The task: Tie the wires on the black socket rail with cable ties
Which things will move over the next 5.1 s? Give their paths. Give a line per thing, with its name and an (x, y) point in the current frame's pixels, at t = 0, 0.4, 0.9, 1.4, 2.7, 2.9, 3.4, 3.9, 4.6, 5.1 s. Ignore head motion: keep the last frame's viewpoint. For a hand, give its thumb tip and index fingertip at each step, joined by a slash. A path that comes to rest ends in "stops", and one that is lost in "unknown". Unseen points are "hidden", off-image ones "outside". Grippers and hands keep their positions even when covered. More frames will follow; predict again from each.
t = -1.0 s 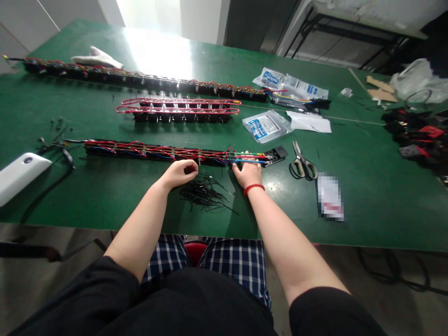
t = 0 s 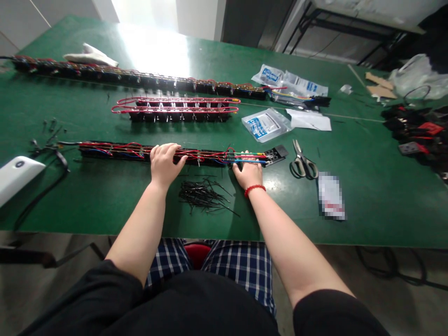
right hand: (234, 164)/(241, 153) (234, 164)/(241, 153) (234, 164)/(240, 154) (234, 164)/(240, 157) (239, 164)/(243, 161) (236, 163)/(244, 162) (236, 161)/(243, 164) (243, 160)/(246, 155) (243, 159)/(246, 159) (243, 163)/(242, 157)

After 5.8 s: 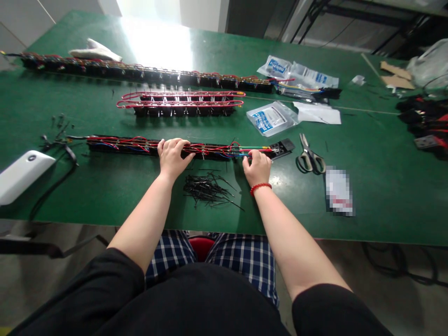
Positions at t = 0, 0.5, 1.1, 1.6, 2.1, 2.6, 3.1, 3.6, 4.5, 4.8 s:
left hand: (193, 153)/(190, 145) (192, 152)/(189, 145) (193, 153)/(189, 146) (193, 153)/(189, 146) (192, 153)/(189, 146) (192, 153)/(189, 146) (193, 153)/(189, 146) (190, 154)/(189, 145) (180, 170)/(179, 172) (182, 169)/(183, 171)
right hand: (245, 157)/(246, 155) (245, 157)/(246, 160) (243, 153)/(248, 164) (249, 152)/(252, 155) stops

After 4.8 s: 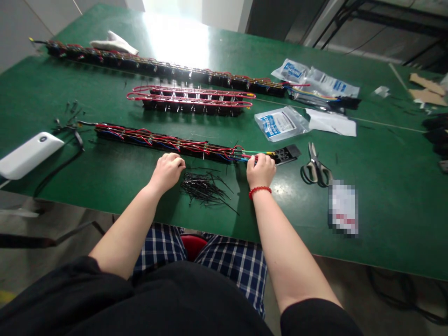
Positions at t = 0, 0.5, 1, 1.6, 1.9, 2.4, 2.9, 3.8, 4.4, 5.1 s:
black cable tie: hidden hidden hidden (230, 159) (215, 159) (211, 161) (214, 161) (212, 160) (217, 172) (225, 171)
black cable tie: hidden hidden (195, 160) (204, 158) (206, 160) (206, 160) (207, 161) (204, 160) stops
left hand: (183, 165)/(183, 167) (184, 165)/(184, 167) (195, 161)/(196, 162) (203, 160)/(204, 160) (204, 161)/(205, 161) (204, 160)/(205, 161) (207, 163)/(205, 162) (204, 161)/(204, 162) (201, 159)/(200, 167) (207, 161)/(209, 169)
right hand: (253, 157)/(253, 158) (253, 157)/(253, 159) (253, 157)/(254, 158) (244, 159)/(242, 156) (221, 159)/(221, 155) (215, 162)/(214, 160) (218, 159)/(216, 159) (218, 159)/(218, 161) (228, 161)/(229, 163) (226, 187)/(222, 187)

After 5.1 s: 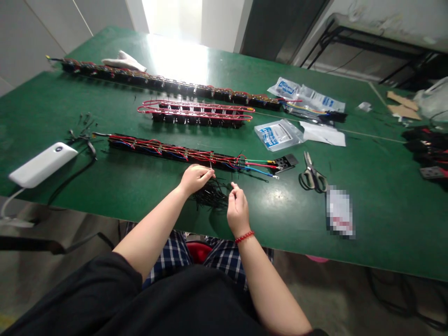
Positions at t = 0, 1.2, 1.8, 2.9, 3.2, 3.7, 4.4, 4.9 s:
black cable tie: (232, 179) (216, 185) (220, 183) (240, 186) (240, 186) stops
left hand: (215, 170)/(215, 177) (199, 192)/(200, 168) (215, 214)/(220, 178) (221, 210)/(219, 183) (215, 204)/(217, 183) (214, 211)/(215, 212) (213, 202)/(212, 188) (214, 198)/(215, 184)
right hand: (232, 194)/(229, 194) (227, 184)/(223, 184) (232, 183)/(228, 183) (262, 178)/(260, 181) (259, 177)/(257, 180) (258, 174)/(255, 178) (254, 175)/(252, 179) (254, 176)/(251, 179)

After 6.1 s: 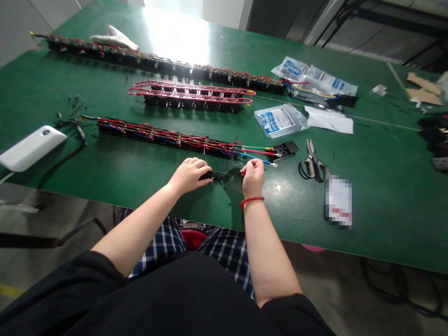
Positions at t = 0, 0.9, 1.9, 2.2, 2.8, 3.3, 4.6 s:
black cable tie: (234, 170) (238, 167) (239, 166) (241, 165) (231, 145) (221, 122) (217, 121)
black socket rail with wires: (191, 142) (191, 137) (195, 127) (194, 127) (193, 126) (194, 125) (197, 126)
left hand: (212, 180)/(212, 171) (203, 142)/(202, 134) (196, 124)/(199, 125) (195, 120)/(198, 119) (203, 124)/(200, 126) stops
right hand: (250, 162)/(248, 165) (249, 162)/(248, 166) (251, 162)/(248, 166) (252, 162)/(250, 164) (247, 140)/(245, 143) (229, 119)/(227, 121) (225, 119)/(223, 121)

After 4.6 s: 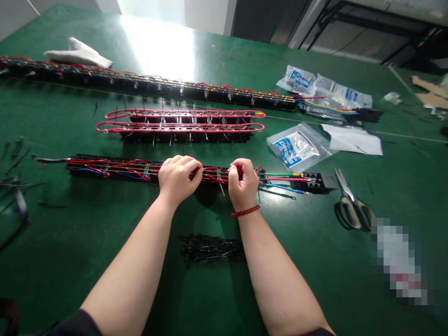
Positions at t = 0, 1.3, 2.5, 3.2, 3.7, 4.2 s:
black cable tie: (223, 169) (206, 177) (199, 181) hidden hidden hidden
left hand: (200, 167)/(200, 170) (200, 164)/(201, 165) (198, 161)/(202, 158) (198, 161)/(201, 160) stops
right hand: (234, 166)/(230, 169) (211, 178)/(210, 182) (201, 184)/(204, 191) (200, 184)/(203, 191) stops

